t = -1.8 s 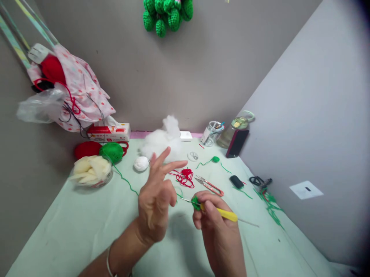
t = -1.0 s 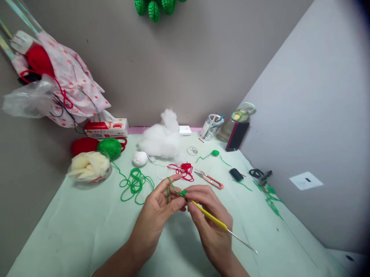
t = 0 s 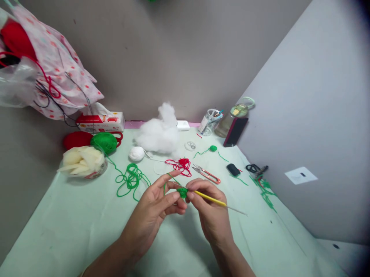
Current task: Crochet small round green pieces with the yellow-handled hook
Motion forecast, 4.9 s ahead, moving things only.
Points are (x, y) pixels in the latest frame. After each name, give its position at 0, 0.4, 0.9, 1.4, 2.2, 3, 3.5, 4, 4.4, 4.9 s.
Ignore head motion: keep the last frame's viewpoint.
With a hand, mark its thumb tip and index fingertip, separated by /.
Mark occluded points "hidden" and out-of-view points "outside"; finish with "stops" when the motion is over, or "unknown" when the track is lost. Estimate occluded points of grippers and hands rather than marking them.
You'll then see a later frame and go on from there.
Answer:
yellow-handled crochet hook: (211, 199) (209, 197) (210, 198) (213, 192) (217, 196) (227, 201) (232, 214) (220, 224) (216, 216) (222, 197)
left hand: (185, 189)/(182, 172) (181, 183)/(184, 174) (182, 187)/(177, 168) (184, 188)/(177, 169) (187, 191)/(176, 167) (184, 191)/(178, 170) (184, 193)/(174, 168) (184, 193)/(182, 176) (187, 194)/(182, 175) (189, 196)/(187, 179)
right hand: (186, 192)/(190, 192) (185, 191)/(187, 191) (190, 191)/(189, 188) (196, 188)/(191, 185) (197, 192)/(191, 188) (208, 197)/(195, 194) (208, 205)/(197, 202) (199, 205)/(188, 201) (192, 202)/(183, 197) (200, 191)/(192, 190)

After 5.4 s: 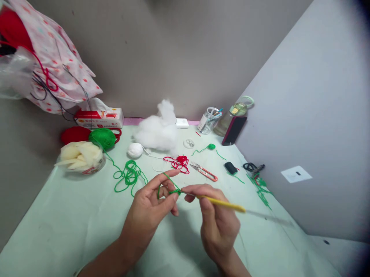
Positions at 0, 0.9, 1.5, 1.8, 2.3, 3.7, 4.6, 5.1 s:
yellow-handled crochet hook: (223, 204) (224, 191) (221, 192) (194, 234) (199, 225) (217, 198) (219, 186) (215, 214)
right hand: (202, 197)/(190, 192) (204, 187)/(194, 185) (205, 188)/(194, 188) (185, 204)/(174, 197) (186, 200)/(175, 193) (195, 190)/(186, 189) (207, 185)/(196, 188) (195, 198)/(184, 192)

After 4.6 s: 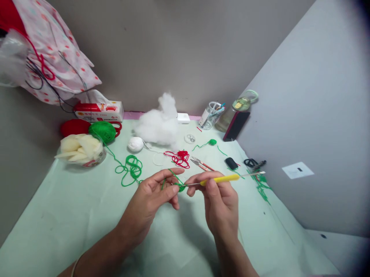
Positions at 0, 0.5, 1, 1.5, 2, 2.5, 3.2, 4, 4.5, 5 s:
yellow-handled crochet hook: (220, 179) (216, 207) (197, 216) (218, 177) (221, 209) (219, 186) (217, 184) (204, 219) (224, 203) (218, 191)
left hand: (181, 183)/(184, 171) (182, 180)/(185, 170) (182, 181)/(184, 169) (184, 182)/(186, 172) (182, 185)/(180, 171) (182, 180)/(182, 167) (185, 182)/(184, 168) (183, 187)/(176, 166) (178, 181)/(178, 165) (183, 184)/(184, 166)
right hand: (208, 178)/(197, 181) (195, 191)/(184, 185) (186, 193)/(177, 185) (206, 175)/(196, 177) (199, 196)/(185, 190) (204, 181)/(195, 181) (199, 179)/(191, 178) (187, 197)/(175, 187) (203, 193)/(192, 186) (197, 187)/(189, 185)

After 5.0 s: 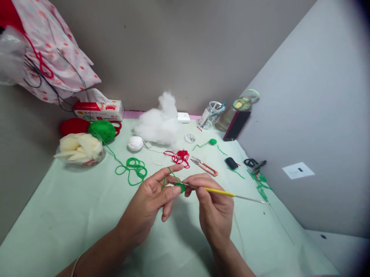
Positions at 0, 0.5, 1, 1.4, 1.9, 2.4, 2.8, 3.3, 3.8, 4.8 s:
yellow-handled crochet hook: (219, 192) (212, 181) (216, 192) (214, 186) (221, 179) (218, 220) (229, 190) (224, 194) (222, 183) (230, 202)
left hand: (183, 184)/(184, 165) (184, 187)/(182, 166) (182, 180)/(176, 162) (184, 182)/(183, 167) (181, 183)/(182, 168) (183, 185)/(180, 168) (182, 181)/(182, 167) (183, 181)/(186, 173) (181, 182)/(182, 171) (180, 179)/(176, 164)
right hand: (197, 187)/(189, 185) (198, 180)/(189, 180) (194, 186)/(184, 183) (197, 180)/(189, 179) (206, 178)/(195, 182) (192, 200)/(180, 195) (207, 185)/(196, 184) (199, 186)/(190, 183) (205, 180)/(195, 179) (207, 191)/(197, 190)

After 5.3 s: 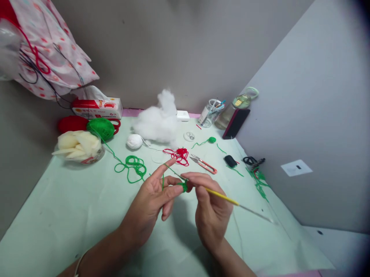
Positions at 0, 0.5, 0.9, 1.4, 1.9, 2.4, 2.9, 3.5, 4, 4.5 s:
yellow-handled crochet hook: (221, 196) (223, 181) (192, 222) (198, 216) (219, 178) (215, 210) (215, 189) (218, 177) (199, 215) (214, 192)
small green crochet piece with working yarn: (183, 186) (178, 185) (178, 184) (176, 182) (181, 182) (175, 183) (180, 184) (182, 183) (176, 184) (181, 184)
left hand: (186, 183)/(178, 159) (181, 181)/(175, 157) (186, 185)/(176, 160) (183, 179)/(180, 163) (183, 179)/(183, 167) (182, 182)/(178, 163) (184, 181)/(181, 163) (183, 179)/(184, 169) (184, 182)/(178, 165) (183, 180)/(180, 164)
right hand: (198, 183)/(190, 180) (206, 178)/(194, 180) (184, 194)/(173, 187) (183, 191)/(174, 183) (200, 175)/(192, 175) (190, 193)/(178, 187) (192, 183)/(182, 181) (198, 174)/(191, 175) (184, 193)/(174, 185) (189, 184)/(180, 180)

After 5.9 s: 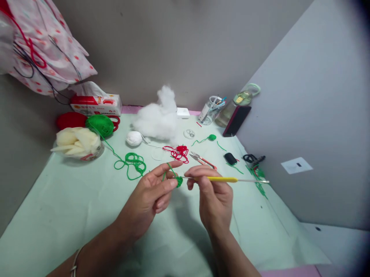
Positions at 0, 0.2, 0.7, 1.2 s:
yellow-handled crochet hook: (220, 179) (218, 185) (211, 179) (219, 182)
right hand: (202, 175)/(191, 176) (192, 179)/(183, 177) (195, 174)/(186, 174) (200, 178)/(188, 175)

